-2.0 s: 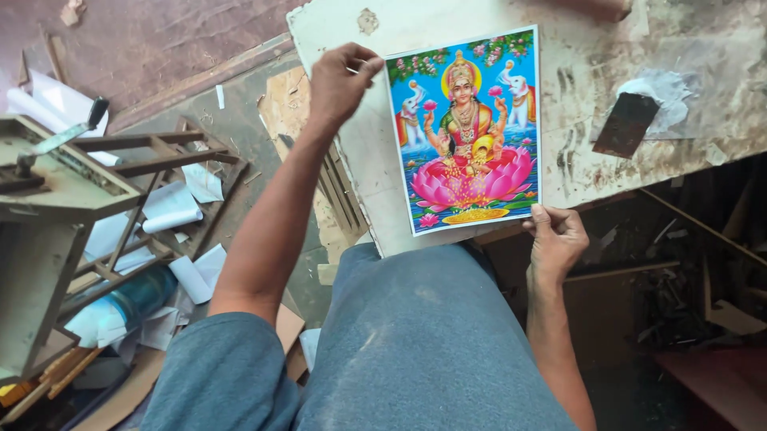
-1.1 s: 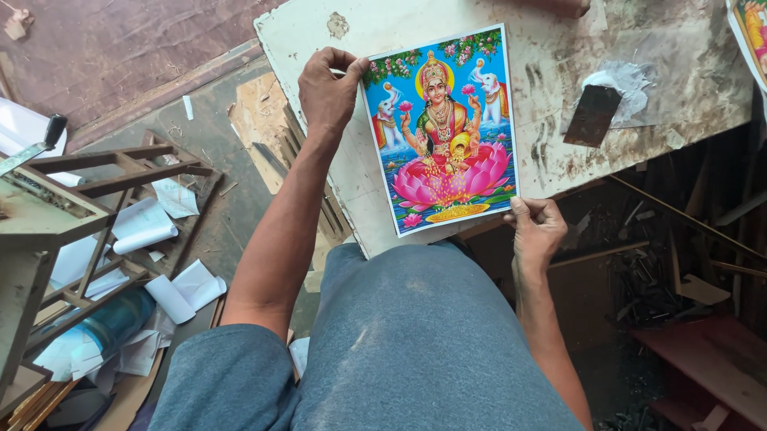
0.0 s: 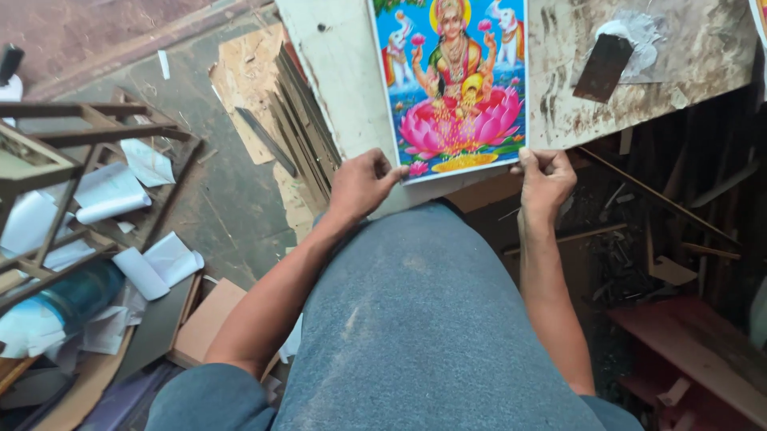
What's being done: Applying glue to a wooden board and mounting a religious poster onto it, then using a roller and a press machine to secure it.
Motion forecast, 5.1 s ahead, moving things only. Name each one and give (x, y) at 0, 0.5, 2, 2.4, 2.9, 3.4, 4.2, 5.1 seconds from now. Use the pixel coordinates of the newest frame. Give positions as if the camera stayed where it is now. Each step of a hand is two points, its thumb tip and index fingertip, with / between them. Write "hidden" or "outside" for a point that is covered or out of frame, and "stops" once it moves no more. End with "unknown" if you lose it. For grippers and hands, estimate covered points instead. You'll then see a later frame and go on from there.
Lakshmi poster on backing board: (455, 69) (456, 62) (470, 65) (477, 81) (478, 81) (505, 62) stops
hand roller with wooden handle: hidden hidden outside (545, 150) (522, 23) (539, 74) (513, 112) (502, 187)
left hand: (407, 169)/(384, 175) (412, 168)/(397, 169) (423, 120)/(407, 131) (421, 60)/(404, 69) (420, 58)/(411, 65) (452, 166)/(422, 115) (450, 172)/(427, 128) (448, 186)/(430, 144)
right hand: (524, 149)/(530, 154) (524, 145)/(532, 150) outside (538, 123)/(551, 135) (550, 0)/outside (547, 33)/(562, 32) (533, 68)/(540, 82) (509, 144)/(521, 155)

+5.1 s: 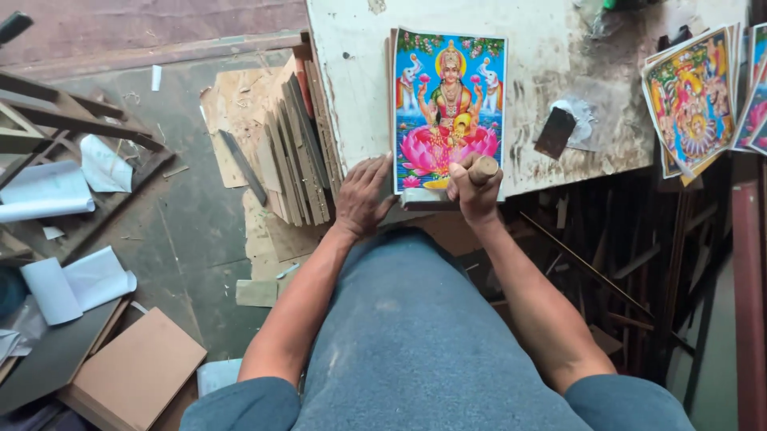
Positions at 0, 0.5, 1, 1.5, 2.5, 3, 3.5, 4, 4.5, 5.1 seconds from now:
hand roller with wooden handle: (449, 194) (448, 118) (437, 105) (450, 209) (415, 22) outside (514, 44) (510, 200) (517, 200) (468, 111)
left hand: (396, 199)/(388, 152) (393, 194)/(392, 147) (402, 192)/(375, 139) (407, 226)/(363, 160) (424, 182)/(399, 131) (428, 183)/(402, 130) (438, 180)/(408, 124) (433, 171)/(415, 129) (424, 164)/(414, 128) (422, 146)/(410, 124)
right hand: (458, 163)/(467, 174) (472, 80)/(477, 75) (453, 83)/(453, 79) (448, 183)/(456, 183) outside outside (563, 21)/(564, 29) (501, 168)/(507, 172) (475, 212)/(486, 200) (479, 64)/(480, 73)

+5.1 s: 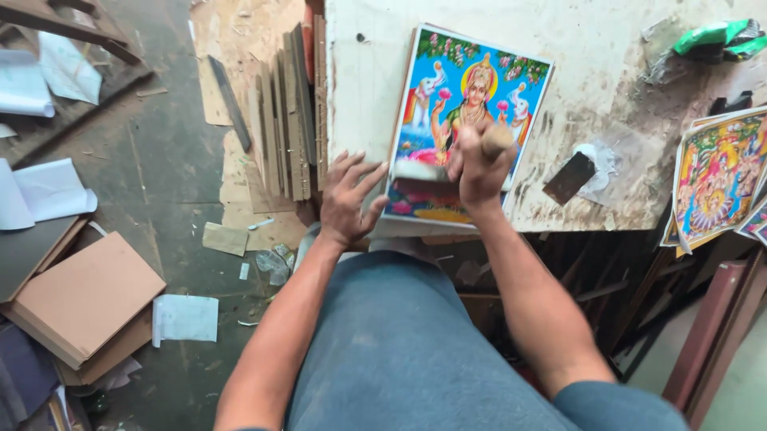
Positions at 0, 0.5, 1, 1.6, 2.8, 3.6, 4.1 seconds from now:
Lakshmi poster on backing board: (465, 129) (465, 129) (465, 129) (448, 149) outside outside outside
hand roller with wooden handle: (446, 174) outside (482, 4) (482, 4) hidden hidden hidden
left hand: (390, 196)/(385, 164) (399, 181)/(390, 150) (405, 182)/(395, 148) (398, 224)/(378, 213) outside outside outside
right hand: (470, 125)/(470, 134) outside (594, 69)/(578, 83) (499, 217)/(512, 188) outside outside outside

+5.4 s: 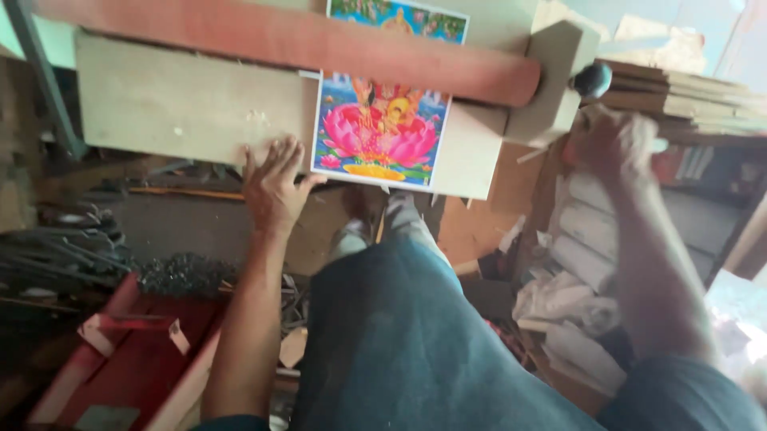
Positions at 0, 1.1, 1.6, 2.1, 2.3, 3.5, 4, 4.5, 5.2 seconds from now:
Lakshmi poster on backing board: (387, 98) outside (525, 35) outside (720, 408) outside outside stops
metal press crank handle: (641, 144) (567, 189) (467, 185) hidden hidden hidden hidden hidden (375, 198)
left hand: (322, 179)/(299, 146) outside unknown
right hand: (582, 115)/(591, 126) (618, 190)/(610, 212) (543, 216)/(546, 237) (624, 412)/(639, 383) outside outside outside outside outside

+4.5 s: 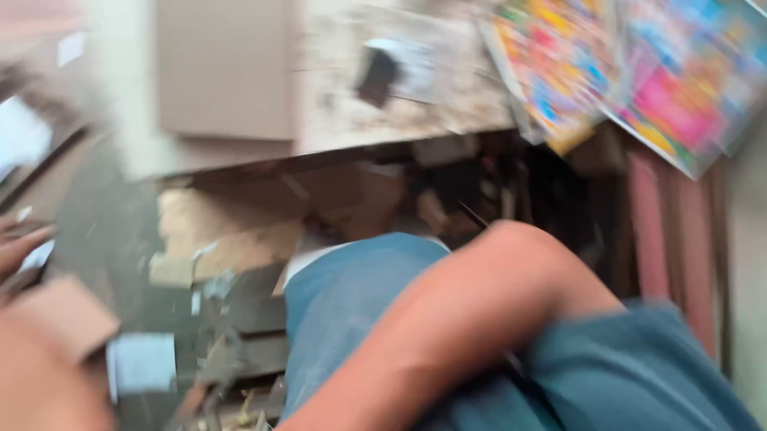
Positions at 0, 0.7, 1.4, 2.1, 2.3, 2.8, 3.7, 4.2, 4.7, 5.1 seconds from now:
dark flat glue scraper: (376, 77) (376, 77) (376, 77) (376, 77) (376, 77) (376, 77) (433, 109) (437, 113) (457, 77) (454, 89)
plain brown wooden board: (225, 62) (225, 62) (225, 62) (225, 62) (291, 149) (295, 141) (284, 146) stops
left hand: (61, 223)/(57, 218) (141, 339)/(136, 334) (240, 329)/(238, 324) (189, 218)/(175, 212) (234, 185)/(216, 179) (250, 162)/(232, 150) (409, 161)/(409, 162) (410, 133)/(409, 138) (402, 120)/(420, 108) (404, 116)/(435, 106)
right hand: (270, 380)/(253, 364) outside outside (305, 178)/(311, 167) (341, 179)/(358, 155) (379, 180)/(390, 157) (415, 186)/(431, 153) (437, 164)/(443, 155) (458, 118)/(456, 107) (461, 134)/(456, 128)

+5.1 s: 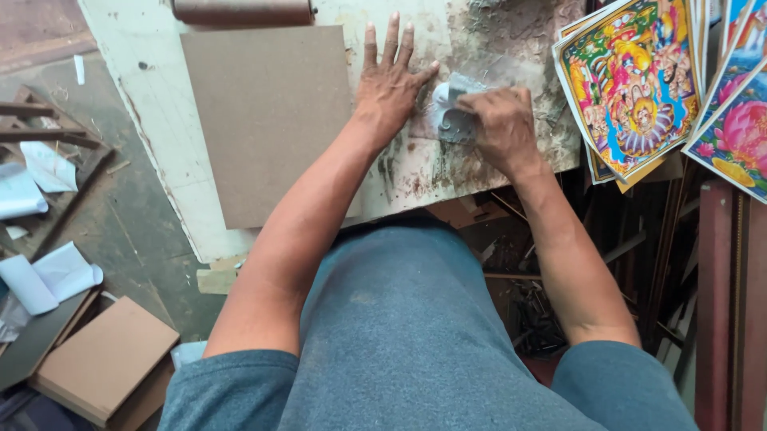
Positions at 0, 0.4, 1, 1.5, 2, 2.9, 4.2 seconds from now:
dark flat glue scraper: (459, 102) (496, 121) (266, 154) (311, 170) (316, 180) (207, 146) (171, 138)
plain brown wooden board: (271, 125) (271, 125) (271, 125) (271, 125) (271, 125) (263, 115) (316, 100)
left hand: (401, 77)/(438, 63) (423, 76)/(441, 56) (269, 240)/(214, 195) (243, 236)/(181, 205) (207, 249)/(175, 206) (159, 229)/(186, 195) (233, 200)/(272, 186)
right hand: (467, 111)/(462, 102) (501, 125)/(494, 112) (272, 186)/(244, 173) (298, 183)/(290, 179) (296, 185)/(290, 175) (171, 174)/(161, 156) (134, 174)/(140, 172)

